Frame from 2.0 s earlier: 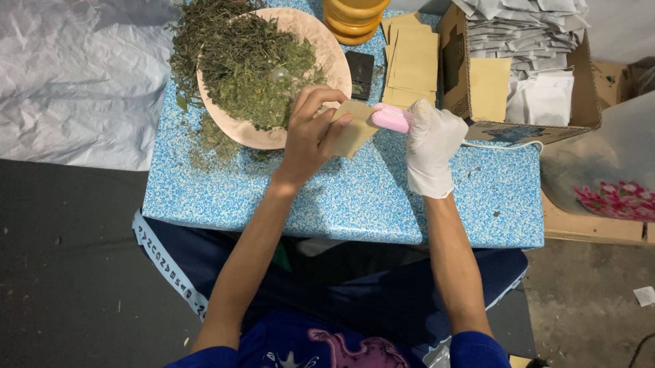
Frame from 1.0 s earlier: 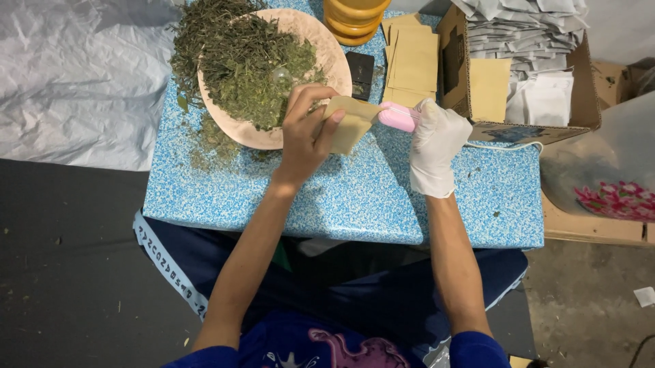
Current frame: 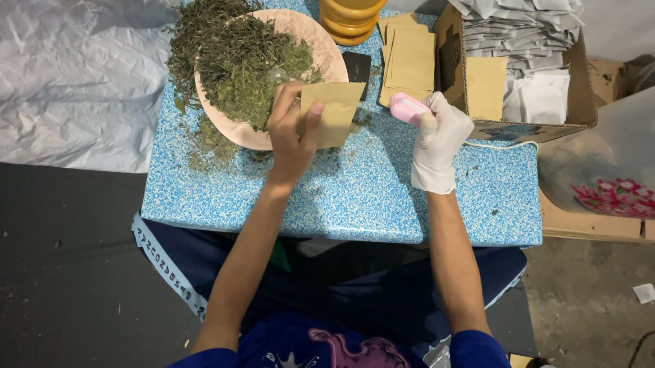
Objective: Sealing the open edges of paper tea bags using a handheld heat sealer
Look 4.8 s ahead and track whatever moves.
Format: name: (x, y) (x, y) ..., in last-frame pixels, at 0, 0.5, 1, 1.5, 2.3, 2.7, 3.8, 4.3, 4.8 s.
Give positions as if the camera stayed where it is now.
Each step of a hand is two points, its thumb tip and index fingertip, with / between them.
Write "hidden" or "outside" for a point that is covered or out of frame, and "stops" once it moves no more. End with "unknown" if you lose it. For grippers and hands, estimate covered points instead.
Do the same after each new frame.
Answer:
pink handheld heat sealer: (411, 110) (397, 117) (399, 109) (398, 109) (379, 119) stops
tan paper pouch: (331, 112) (332, 113) (335, 115) (348, 126) (355, 139) (354, 140) (352, 138) (350, 135) (348, 131)
left hand: (321, 102)/(327, 111) (324, 101)/(328, 111) (326, 103)/(330, 111) (344, 113)/(346, 117) (357, 125)/(359, 123) (355, 124)/(360, 122) (354, 119)/(351, 123) (350, 117)/(346, 124) (345, 116)/(344, 122)
right hand: (414, 102)/(422, 116) (366, 136)/(401, 104) (365, 128)/(400, 102) (367, 124)/(397, 108) (355, 137)/(384, 118) (352, 131)/(383, 119) (354, 124)/(386, 121) stops

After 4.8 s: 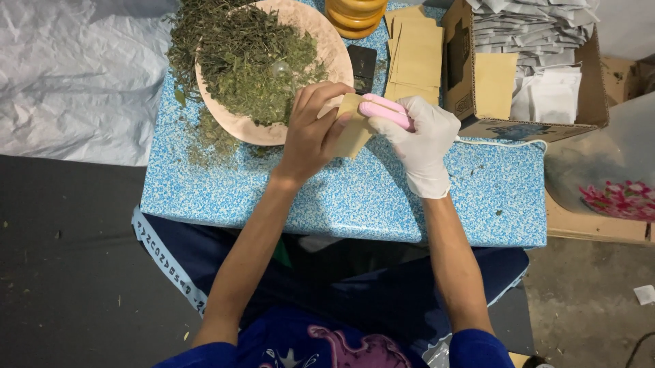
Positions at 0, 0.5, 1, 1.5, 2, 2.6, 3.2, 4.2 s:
pink handheld heat sealer: (389, 112) (392, 111) (395, 110) (418, 105) (386, 138) (391, 130) (398, 127) (391, 114)
tan paper pouch: (353, 126) (348, 121) (345, 116) (304, 101) (353, 109) (361, 127) (365, 129) (369, 120)
left hand: (351, 111)/(349, 116) (347, 111)/(341, 117) (339, 107)/(337, 117) (289, 93)/(294, 84) (336, 104)/(351, 104) (352, 116)/(375, 109) (362, 111)/(361, 110) (361, 113)/(355, 110)
right hand: (362, 116)/(393, 115) (367, 116)/(397, 116) (370, 117)/(401, 115) (388, 100)/(411, 113) (360, 167)/(380, 129) (358, 152)/(385, 122) (371, 135)/(389, 123) (357, 133)/(386, 102)

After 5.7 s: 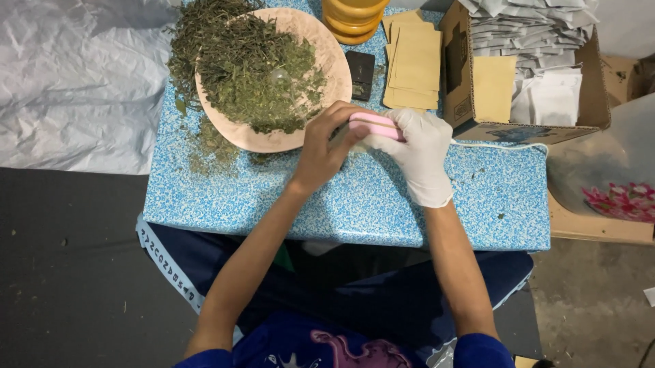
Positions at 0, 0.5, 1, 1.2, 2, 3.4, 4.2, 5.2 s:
pink handheld heat sealer: (379, 127) (382, 127) (383, 130) (384, 131) (391, 133) (401, 128) (404, 127) (410, 124)
tan paper pouch: (362, 144) (368, 148) (371, 147) (372, 150) (375, 151) (371, 139) (362, 134) (357, 131)
left hand: (366, 128)/(374, 114) (372, 131)/(377, 120) (374, 138)/(380, 121) (376, 141)/(379, 125) (377, 140)/(380, 137) (371, 132)/(374, 126) (361, 127)/(365, 124) (355, 122)/(355, 128)
right hand: (359, 144)/(384, 123) (383, 134)/(402, 129) (410, 108)/(404, 125) (415, 108)/(405, 130) (415, 116)/(408, 126) (439, 111)/(417, 125) (438, 109)/(419, 123) (452, 107)/(425, 123)

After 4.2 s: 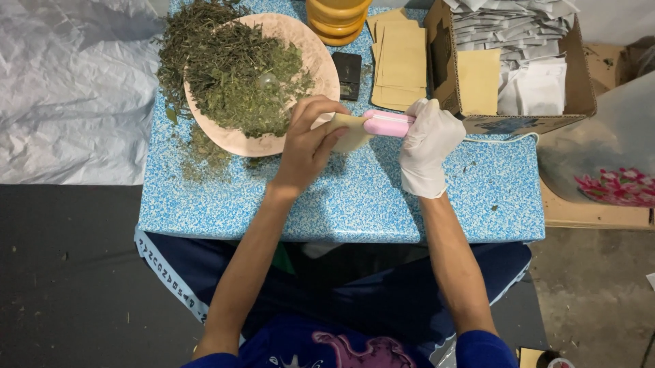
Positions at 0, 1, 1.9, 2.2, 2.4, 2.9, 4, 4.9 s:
pink handheld heat sealer: (392, 124) (398, 121) (404, 117) (410, 115) (409, 114) (379, 124) (381, 133) (382, 128)
tan paper pouch: (350, 133) (345, 130) (343, 127) (341, 125) (342, 127) (361, 140) (365, 147) (360, 144)
left hand: (348, 126)/(353, 123) (342, 121)/(343, 128) (336, 118)/(338, 124) (334, 117)/(339, 120) (334, 117)/(339, 120) (348, 131)/(360, 129) (361, 139)/(360, 137) (354, 132)/(351, 137)
right hand: (424, 105)/(407, 120) (438, 102)/(413, 119) (449, 96)/(415, 120) (454, 93)/(419, 117) (453, 89)/(425, 117) (405, 110)/(389, 117) (393, 112)/(393, 132) (390, 106)/(392, 124)

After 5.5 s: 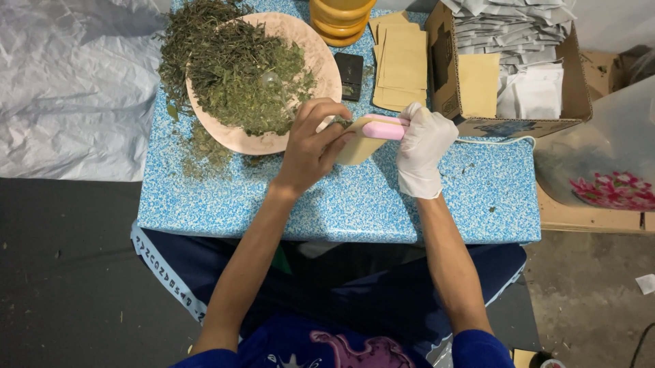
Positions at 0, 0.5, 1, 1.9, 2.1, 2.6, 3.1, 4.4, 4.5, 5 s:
pink handheld heat sealer: (387, 128) (390, 126) (395, 124) (418, 115) (405, 115) (375, 126) (362, 129) (382, 147) stops
tan paper pouch: (360, 141) (356, 139) (350, 136) (314, 114) (311, 110) (308, 110) (308, 110) (322, 116) (325, 116) (368, 110)
left hand: (356, 130)/(346, 138) (351, 128)/(343, 135) (347, 124)/(332, 136) (297, 105)/(297, 119) (292, 103)/(296, 119) (286, 101)/(297, 115) (286, 99)/(296, 115) (302, 103)/(309, 119) (306, 104)/(311, 120) (344, 96)/(348, 101)
right hand: (397, 105)/(398, 123) (403, 104)/(404, 120) (408, 105)/(408, 119) (443, 102)/(423, 120) (446, 98)/(411, 119) (387, 113)/(386, 120) (353, 132)/(379, 119) (372, 125)/(382, 94) (360, 134)/(372, 105) (394, 120)/(385, 104)

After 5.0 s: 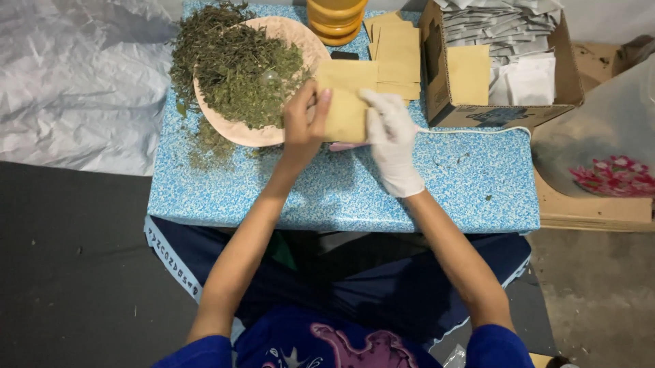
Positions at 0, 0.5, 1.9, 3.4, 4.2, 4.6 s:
tan paper pouch: (346, 100) (490, 56) (472, 79) stops
white drawstring tea bag: hidden hidden (521, 78) (384, 94) (415, 102) (406, 111)
left hand: (325, 89)/(330, 96) (451, 85)/(462, 54) (532, 115)/(501, 96) (387, 98)/(382, 68) (417, 105)/(417, 86) (411, 111)/(409, 92)
right hand: (371, 109)/(361, 93) (507, 65)/(512, 43) (536, 87)/(548, 81) (411, 116)/(429, 72) (529, 63)/(535, 55) (524, 82)/(521, 63)

